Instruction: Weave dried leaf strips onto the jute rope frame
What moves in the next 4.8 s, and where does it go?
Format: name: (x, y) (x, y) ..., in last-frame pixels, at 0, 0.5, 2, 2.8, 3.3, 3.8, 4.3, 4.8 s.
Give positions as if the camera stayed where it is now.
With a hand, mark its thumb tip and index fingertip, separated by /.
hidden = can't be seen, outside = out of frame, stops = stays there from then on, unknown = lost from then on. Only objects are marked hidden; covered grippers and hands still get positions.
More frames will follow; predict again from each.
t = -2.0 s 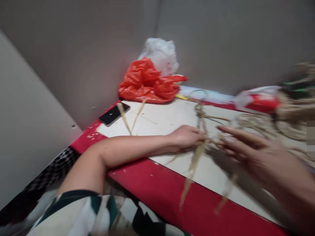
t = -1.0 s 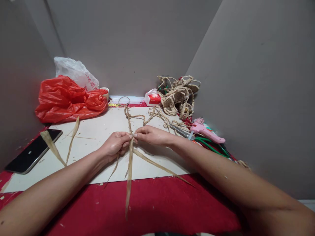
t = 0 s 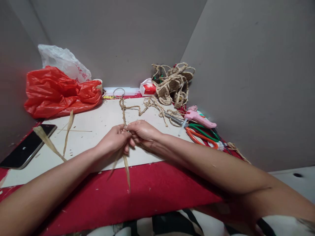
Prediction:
dried leaf strip: (153, 151) (153, 151) (152, 152) (149, 154) (137, 154) (159, 156) (156, 153) (150, 162)
left hand: (131, 134)/(135, 137) (128, 126)/(126, 132) (126, 128)/(127, 130) (126, 127)/(123, 132) (127, 127)/(124, 133) (128, 126)/(125, 133) (128, 127)/(125, 134) (127, 127)/(128, 133)
right hand: (125, 129)/(130, 132) (126, 128)/(129, 132) (133, 129)/(133, 131) (134, 132)/(133, 134) (130, 131)/(128, 134) stops

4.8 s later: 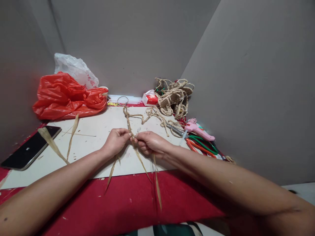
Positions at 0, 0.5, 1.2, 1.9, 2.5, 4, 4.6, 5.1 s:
left hand: (132, 135)/(133, 140) (133, 133)/(131, 137) (132, 137)/(129, 136) (129, 138)/(133, 139) (128, 132)/(130, 133) (135, 142)/(129, 145) (134, 142)/(134, 147) (130, 147)/(127, 147)
right hand: (135, 138)/(137, 141) (128, 139)/(126, 145) (128, 134)/(134, 142) (131, 137)/(134, 140) (130, 138)/(133, 140) (129, 151)/(135, 158) (130, 138)/(138, 146) (131, 139)/(138, 143)

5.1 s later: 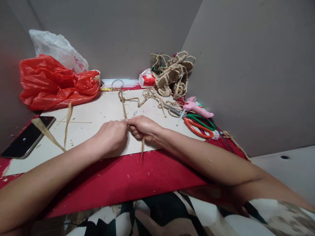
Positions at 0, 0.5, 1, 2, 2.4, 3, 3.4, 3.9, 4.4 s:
dried leaf strip: (67, 123) (67, 123) (67, 123) (67, 123) (67, 123) (67, 123) (63, 129) (72, 128) (100, 150)
left hand: (125, 130)/(123, 130) (125, 116)/(124, 123) (126, 122)/(126, 129) (131, 123)/(122, 127) (129, 124)/(127, 128) (113, 122)/(111, 126) (69, 111)/(65, 111) (95, 104)/(90, 107) (118, 123)/(113, 124)
right hand: (125, 122)/(132, 125) (126, 122)/(128, 124) (128, 125)/(129, 132) (130, 123)/(138, 131) (122, 122)/(132, 127) (125, 120)/(136, 124) stops

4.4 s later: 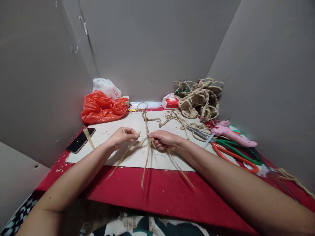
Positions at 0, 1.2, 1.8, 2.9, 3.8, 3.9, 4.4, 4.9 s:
braided dried leaf cord with loose ends: (148, 134) (146, 134) (147, 136) (148, 138) (147, 137) (148, 137) (148, 139) (145, 140)
dried leaf strip: (125, 154) (132, 158) hidden hidden hidden hidden hidden hidden
left hand: (140, 137)/(137, 138) (144, 139)/(143, 143) (146, 145)/(148, 149) unknown
right hand: (145, 135)/(155, 139) (142, 135)/(148, 142) (143, 139)/(151, 142) (146, 143)/(150, 142) (150, 144)/(155, 148) (150, 144)/(155, 148) (149, 145)/(149, 152) (140, 169)/(148, 176)

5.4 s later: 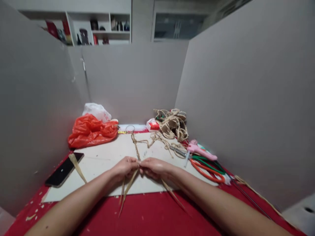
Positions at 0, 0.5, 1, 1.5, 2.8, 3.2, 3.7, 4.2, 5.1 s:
left hand: (141, 165)/(140, 170) (137, 164)/(138, 169) (141, 179)/(142, 178) (143, 158)/(141, 165) (146, 164)/(141, 168) (146, 163)/(143, 168) (143, 165)/(141, 172) (151, 181)/(147, 187) (145, 165)/(142, 171)
right hand: (136, 161)/(142, 172) (139, 164)/(142, 167) (140, 164)/(142, 166) (142, 163)/(144, 165) (144, 193)/(152, 202) (141, 159)/(146, 170) (142, 162)/(146, 169) (143, 165)/(145, 167) (146, 167)/(146, 173)

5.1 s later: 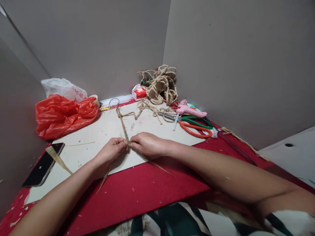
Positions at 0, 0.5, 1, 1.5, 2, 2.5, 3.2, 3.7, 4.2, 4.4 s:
left hand: (130, 144)/(127, 150) (131, 143)/(125, 152) (130, 143)/(128, 149) (129, 147)/(128, 154) (129, 166)/(132, 163) (127, 140)/(127, 148) (131, 145)/(128, 153) (132, 147)/(127, 152) (133, 147)/(130, 151) (133, 147)/(131, 152)
right hand: (132, 144)/(133, 150) (130, 156)/(132, 162) (127, 138)/(132, 146) (128, 144)/(133, 150) (128, 149)/(129, 153) (127, 148)/(128, 151) (133, 147)/(136, 154) (131, 165)/(134, 168) (129, 133)/(134, 140) (128, 144)/(134, 152)

